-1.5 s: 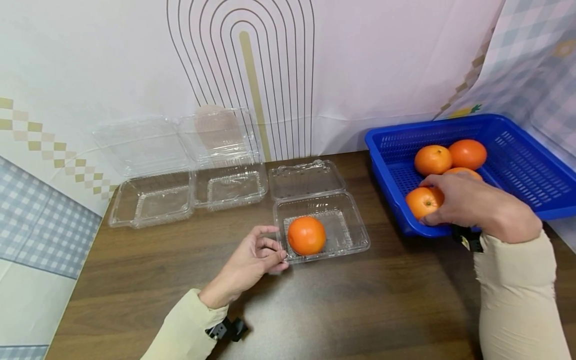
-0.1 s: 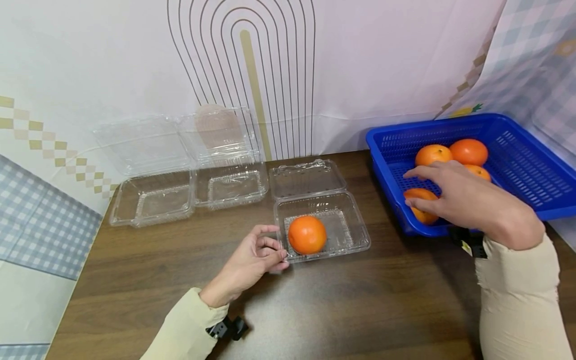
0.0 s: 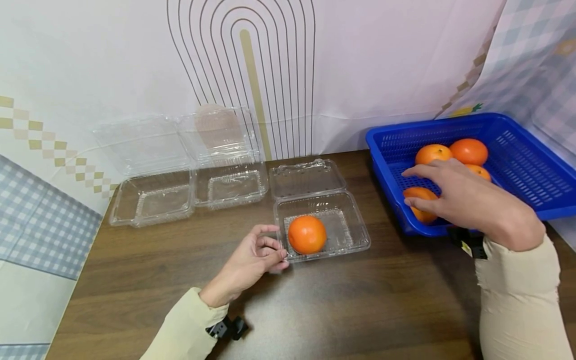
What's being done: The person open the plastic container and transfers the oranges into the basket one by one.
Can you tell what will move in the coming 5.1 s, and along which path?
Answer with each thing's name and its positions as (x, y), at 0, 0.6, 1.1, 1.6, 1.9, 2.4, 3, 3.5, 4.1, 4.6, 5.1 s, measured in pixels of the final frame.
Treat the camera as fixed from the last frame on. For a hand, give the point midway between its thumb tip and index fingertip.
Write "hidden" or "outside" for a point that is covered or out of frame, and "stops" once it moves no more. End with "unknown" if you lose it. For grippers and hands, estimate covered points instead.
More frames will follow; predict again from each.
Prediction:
right hand: (405, 188) (388, 189) (371, 194) (362, 198) (356, 201) (347, 207) (336, 215) (333, 219) (326, 228) (321, 233) (317, 236)

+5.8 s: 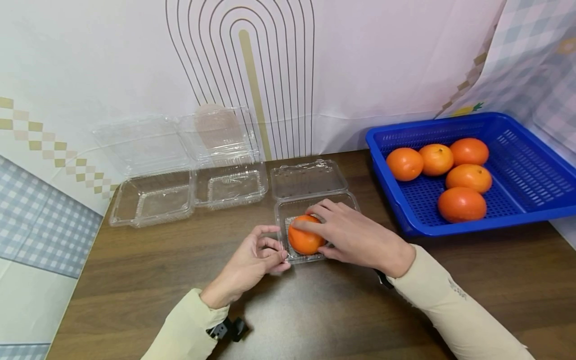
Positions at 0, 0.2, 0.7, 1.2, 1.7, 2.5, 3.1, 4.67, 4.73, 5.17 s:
orange: (306, 235) (307, 234) (309, 230) (312, 229) (313, 229) (316, 226) (319, 224) (326, 218) stops
right hand: (306, 238) (306, 238) (306, 236) (307, 238) (307, 238) (309, 234) (312, 232) (319, 228) stops

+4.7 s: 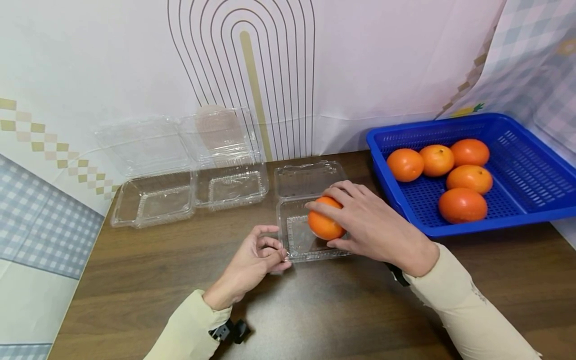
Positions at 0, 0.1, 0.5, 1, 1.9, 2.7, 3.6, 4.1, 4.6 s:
orange: (327, 219) (327, 219) (330, 217) (334, 216) (341, 214) (347, 213) (357, 211) (361, 209) (368, 206)
right hand: (319, 228) (320, 228) (322, 226) (325, 225) (331, 223) (336, 221) (345, 217) (350, 216) (358, 211)

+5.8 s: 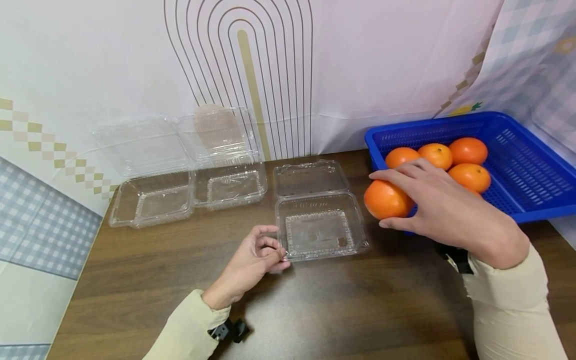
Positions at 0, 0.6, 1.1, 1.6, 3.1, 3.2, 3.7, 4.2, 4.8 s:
orange: (388, 199) (397, 197) (404, 196) (414, 196) (433, 200) (433, 200) (431, 201) (430, 201) (425, 203)
right hand: (376, 201) (386, 200) (391, 198) (400, 195) (420, 201) stops

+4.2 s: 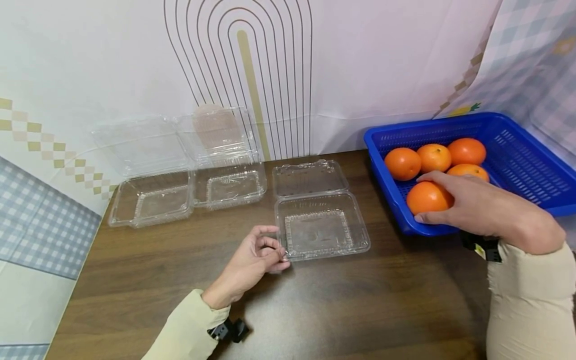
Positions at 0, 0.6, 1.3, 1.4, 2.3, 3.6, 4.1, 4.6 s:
clear plastic clamshell container: (318, 210) (318, 210) (318, 210) (318, 210) (318, 210) (311, 204) (310, 203) (312, 196)
left hand: (284, 242) (284, 242) (284, 242) (284, 242) (284, 241) (276, 235) (274, 231) (277, 226)
right hand: (417, 201) (418, 203) (415, 199) (415, 198) (392, 190) (336, 170) (335, 175) (339, 169)

